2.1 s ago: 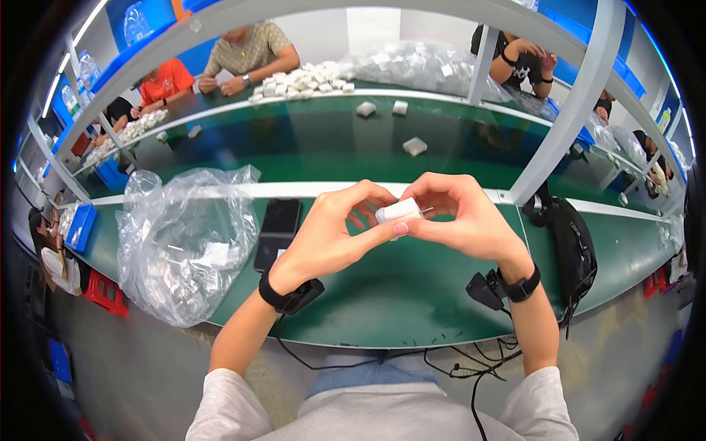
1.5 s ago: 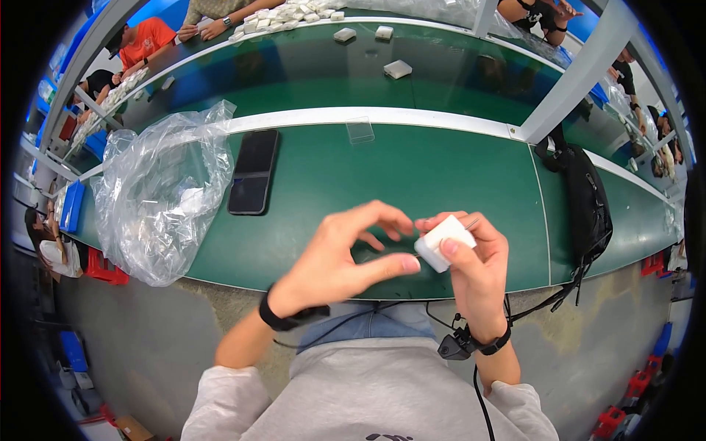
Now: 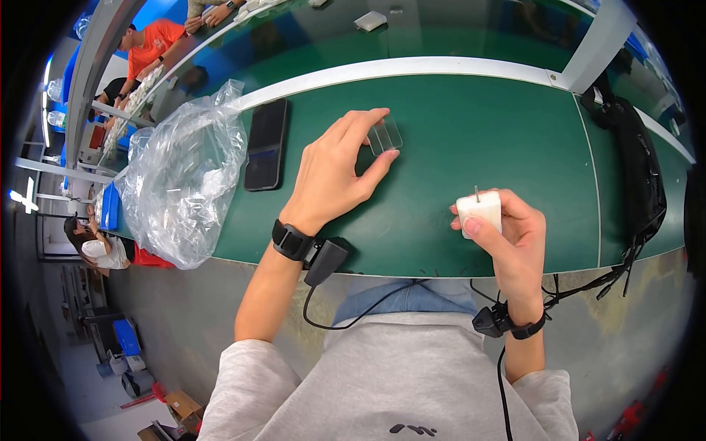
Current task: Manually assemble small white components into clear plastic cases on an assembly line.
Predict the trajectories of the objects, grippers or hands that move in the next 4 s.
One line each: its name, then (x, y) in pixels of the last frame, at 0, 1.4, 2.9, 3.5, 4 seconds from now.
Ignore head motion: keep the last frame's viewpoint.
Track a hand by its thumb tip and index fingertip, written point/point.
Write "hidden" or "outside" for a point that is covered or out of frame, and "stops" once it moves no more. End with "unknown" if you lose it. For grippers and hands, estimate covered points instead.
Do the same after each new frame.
white charger plug: (480, 213) (454, 228) (444, 212) (428, 214) (429, 215)
clear plastic case: (384, 137) hidden (409, 205) (415, 208) (420, 208)
left hand: (386, 153)/(386, 115) (404, 219)/(432, 184) (409, 222)/(424, 182) (411, 219)/(424, 188) (410, 221)/(428, 187)
right hand: (462, 224)/(465, 206) (435, 240)/(449, 231) (441, 214)/(457, 158) (430, 229)/(438, 218) (438, 221)/(442, 204)

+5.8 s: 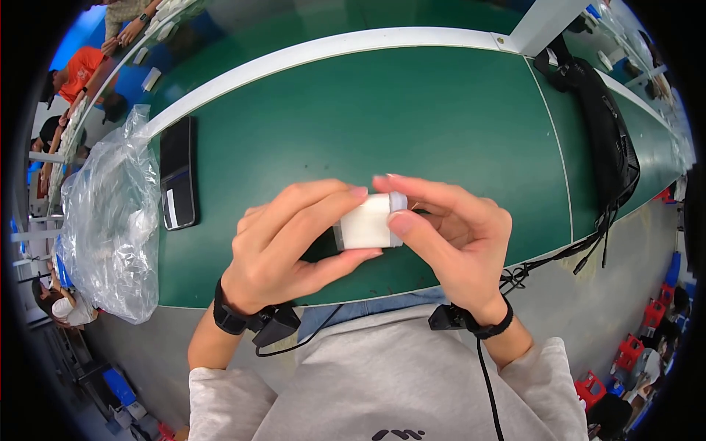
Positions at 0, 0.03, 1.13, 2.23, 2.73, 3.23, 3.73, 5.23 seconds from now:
white charger plug: (371, 220) (368, 220) (373, 248) (371, 228) (378, 229) (372, 226) (354, 231) (368, 242)
clear plastic case: (363, 222) (360, 222) (368, 249) (365, 227) (373, 230) (367, 227) (349, 231) (368, 246)
left hand: (363, 244)/(354, 189) (363, 242)/(352, 188) (374, 273)/(358, 210) (376, 262)/(364, 191) (347, 259)/(366, 193) (351, 250)/(370, 182) (364, 267)/(358, 186) (372, 239)/(360, 210)
right hand: (390, 221)/(391, 179) (392, 219)/(392, 176) (399, 230)/(397, 220) (395, 232)/(396, 206) (404, 227)/(410, 192) (398, 237)/(398, 193) (392, 262)/(386, 192) (397, 234)/(394, 209)

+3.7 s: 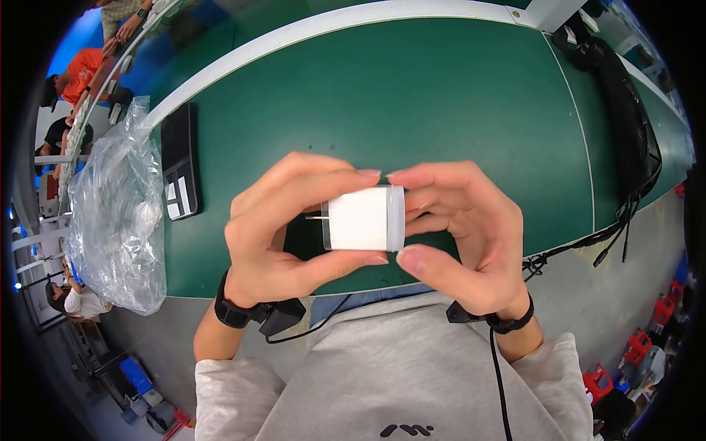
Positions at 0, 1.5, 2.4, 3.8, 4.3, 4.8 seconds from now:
white charger plug: (365, 218) (380, 230) (379, 195) (263, 5) (229, 3) (229, 3)
clear plastic case: (360, 218) (380, 234) (379, 199) (263, 5) (229, 3) (229, 3)
left hand: (374, 261)/(364, 173) (382, 231)/(367, 199) (382, 219)/(351, 158) outside (301, 7)/outside outside
right hand: (403, 258)/(397, 179) (409, 225)/(406, 198) (413, 225)/(423, 155) (376, 215)/(374, 197) (382, 214)/(382, 202) (294, 193)/(314, 182)

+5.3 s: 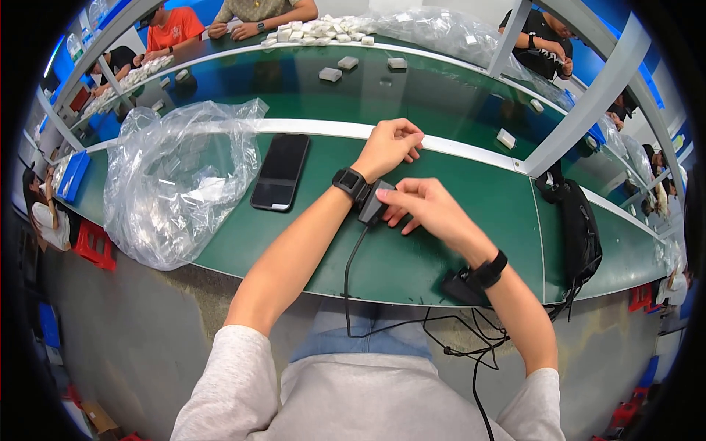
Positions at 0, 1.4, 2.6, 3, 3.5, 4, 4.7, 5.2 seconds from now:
left hand: (422, 135)/(423, 137) (425, 158)/(421, 157) unknown
right hand: (381, 192)/(389, 209) (438, 156)/(443, 154) (433, 159)/(443, 140) (432, 160)/(442, 143) (438, 160)/(447, 142) (446, 161)/(452, 144) stops

